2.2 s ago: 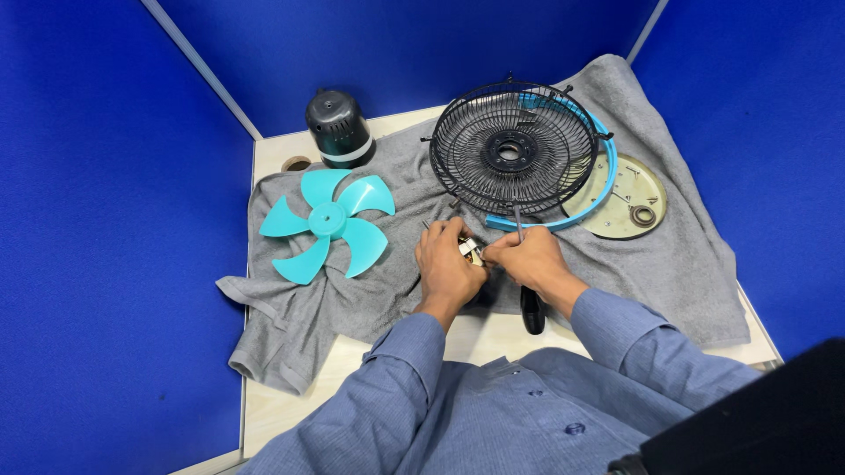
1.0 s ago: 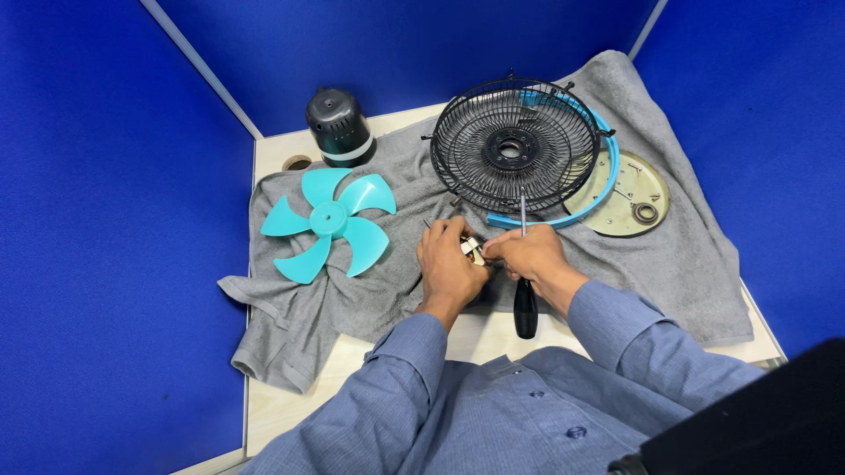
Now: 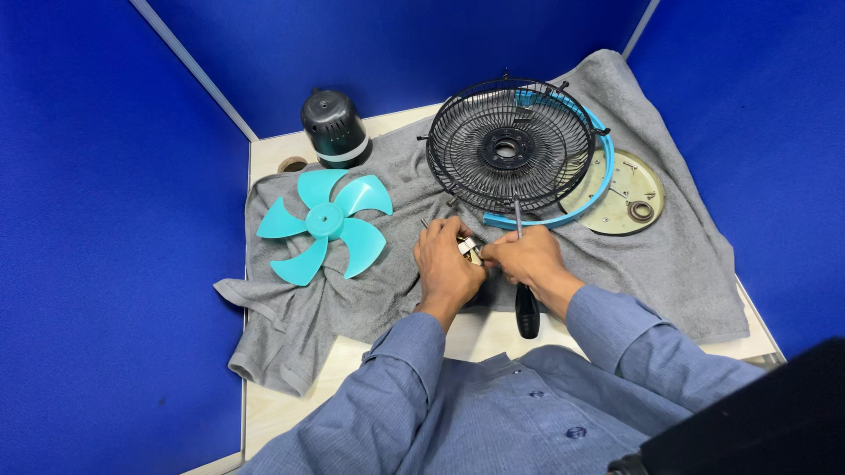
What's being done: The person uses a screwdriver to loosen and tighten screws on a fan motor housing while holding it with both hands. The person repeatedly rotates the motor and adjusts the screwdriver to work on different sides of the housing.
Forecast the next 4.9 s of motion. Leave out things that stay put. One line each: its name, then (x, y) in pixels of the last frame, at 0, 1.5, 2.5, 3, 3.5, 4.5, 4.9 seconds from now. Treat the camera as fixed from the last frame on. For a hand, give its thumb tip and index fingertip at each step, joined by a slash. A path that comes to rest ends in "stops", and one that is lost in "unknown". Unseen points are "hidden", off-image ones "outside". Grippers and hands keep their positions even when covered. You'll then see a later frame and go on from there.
black-handled screwdriver: (524, 273) (524, 273) (525, 259) (523, 257) (528, 276) (529, 266) (521, 254)

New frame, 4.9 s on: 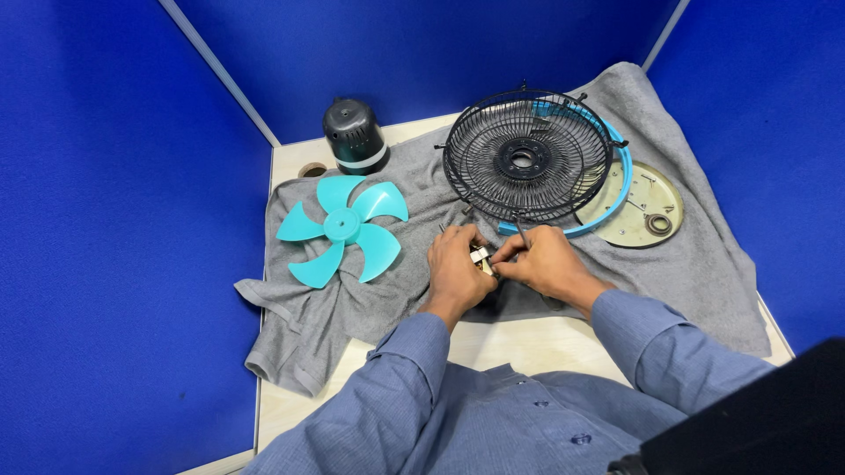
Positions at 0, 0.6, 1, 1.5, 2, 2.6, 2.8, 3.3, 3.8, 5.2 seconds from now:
round metal fan motor: (481, 263) (481, 261) (482, 262) (483, 263) (481, 260) (484, 260) (480, 271) (475, 283) (469, 286) (461, 295)
black-handled screwdriver: (535, 259) (528, 255) (542, 281) (542, 284) (536, 289) (538, 291) (544, 271) (536, 247) (523, 250) (523, 253)
left hand: (495, 275)/(481, 247) (493, 272)/(481, 243) (498, 272)/(482, 246) (495, 270)/(481, 246) (497, 264)/(479, 245) (495, 262)/(482, 244) (494, 270)/(472, 246) (477, 253)/(481, 251) (468, 257)/(473, 258) (461, 268)/(469, 261)
right hand: (500, 270)/(499, 264) (500, 267)/(498, 259) (501, 267)/(503, 270) (497, 267)/(501, 268) (496, 263)/(499, 264) (499, 262)/(498, 262) (494, 252)/(495, 251) (484, 241)/(481, 240) (475, 250)/(469, 249) (476, 262)/(467, 253)

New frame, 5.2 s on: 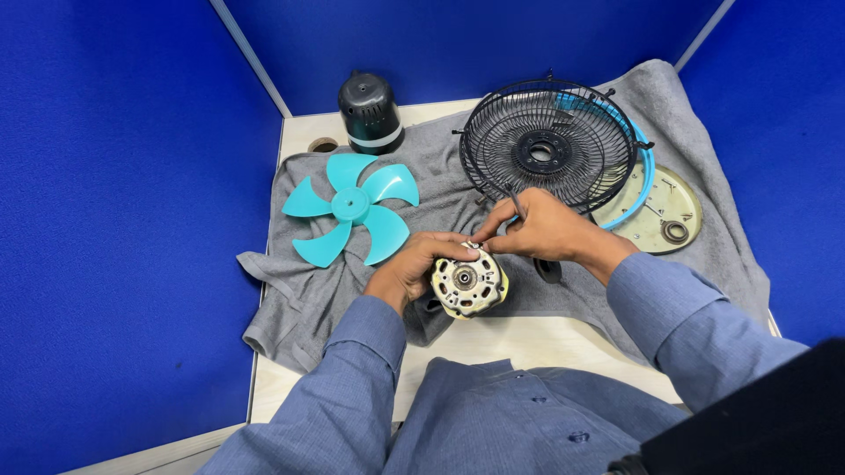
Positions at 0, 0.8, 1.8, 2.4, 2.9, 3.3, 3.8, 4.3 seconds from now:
round metal fan motor: (469, 281) (468, 279) (468, 276) (475, 279) (474, 263) stops
black-handled screwdriver: (536, 244) (537, 251) (549, 267) (549, 280) stops
left hand: (471, 254)/(479, 248) (470, 254)/(478, 248) (471, 251)/(479, 247) (478, 254)/(481, 250) (476, 229)/(480, 235) (480, 225)/(477, 235) (491, 230)/(484, 238) (497, 230)/(488, 237)
right hand: (488, 249)/(479, 240) (495, 252)/(482, 241) (510, 292)/(479, 232) (494, 311)/(473, 235) (494, 290)/(492, 226) (492, 286)/(494, 227) (491, 286)/(487, 216) (493, 290)/(486, 227)

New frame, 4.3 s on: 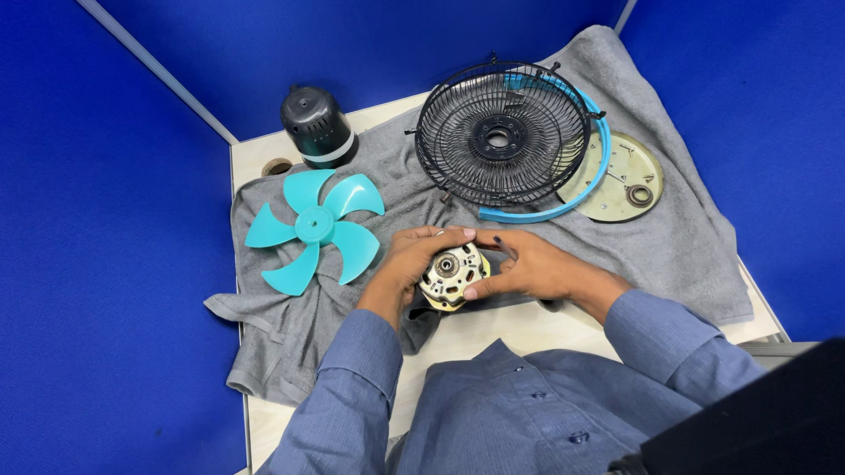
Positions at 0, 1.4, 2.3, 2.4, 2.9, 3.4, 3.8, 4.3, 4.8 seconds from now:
round metal fan motor: (453, 274) (455, 265) (459, 266) (459, 268) (461, 264) (466, 267) stops
left hand: (466, 235)/(459, 241) (467, 227)/(459, 239) (471, 229)/(463, 237) (473, 228)/(463, 237) (473, 227)/(464, 235) (481, 228)/(465, 238) (482, 229)/(468, 237) (485, 229)/(468, 237) (489, 235)/(473, 243)

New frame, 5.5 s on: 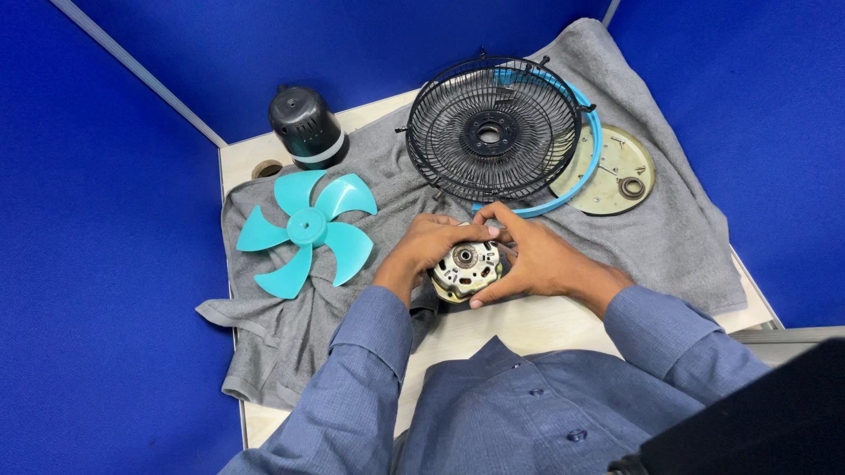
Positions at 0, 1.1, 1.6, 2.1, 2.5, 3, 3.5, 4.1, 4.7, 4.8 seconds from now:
black-handled screwdriver: (523, 259) (519, 271) (520, 273) (518, 276) (519, 274) (522, 276) (524, 275) (529, 269) stops
left hand: (488, 233)/(470, 240) (475, 225)/(463, 235) (472, 227)/(460, 236) (473, 230)/(462, 233) (474, 227)/(463, 232) (477, 226)/(465, 235) (478, 235)/(462, 238) stops
right hand: (478, 305)/(476, 228) (467, 295)/(457, 224) stops

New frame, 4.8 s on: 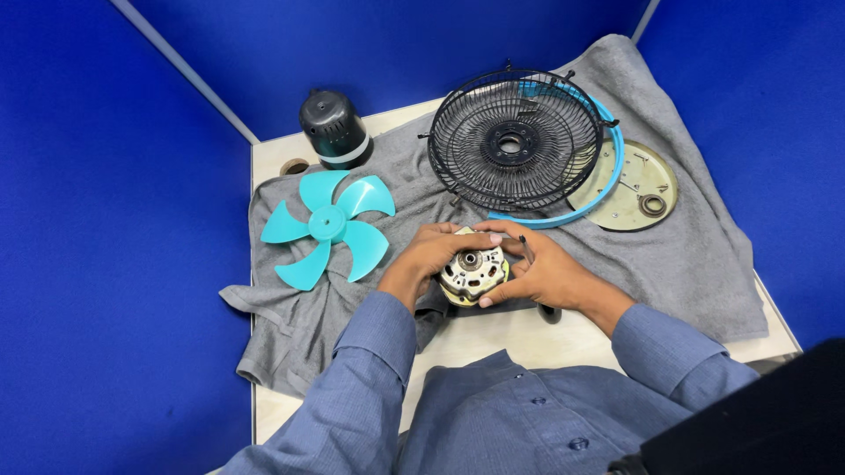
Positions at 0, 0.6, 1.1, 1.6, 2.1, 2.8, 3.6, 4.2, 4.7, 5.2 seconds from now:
round metal fan motor: (473, 269) (463, 265) (450, 277) (444, 275) (456, 274) (451, 276) (453, 273) (451, 272) (446, 269) (447, 259)
black-handled screwdriver: (539, 280) (529, 273) (514, 275) (506, 264) (517, 263) (512, 249) stops
left hand: (491, 241)/(476, 245) (476, 228)/(460, 229) (463, 244)/(442, 241) (454, 239)/(428, 242) (468, 242)/(430, 238) (462, 243)/(442, 249) (462, 241)/(439, 244) (461, 238)/(442, 244) (456, 236)/(438, 241) (456, 228)/(441, 225)
right hand: (488, 306)/(474, 230) (482, 304)/(458, 227) (474, 313)/(441, 240) (473, 308)/(428, 240) (483, 309)/(444, 241) (483, 304)/(441, 240) (484, 302)/(441, 239) (485, 300)/(439, 236) (480, 297)/(434, 235) (476, 291)/(438, 221)

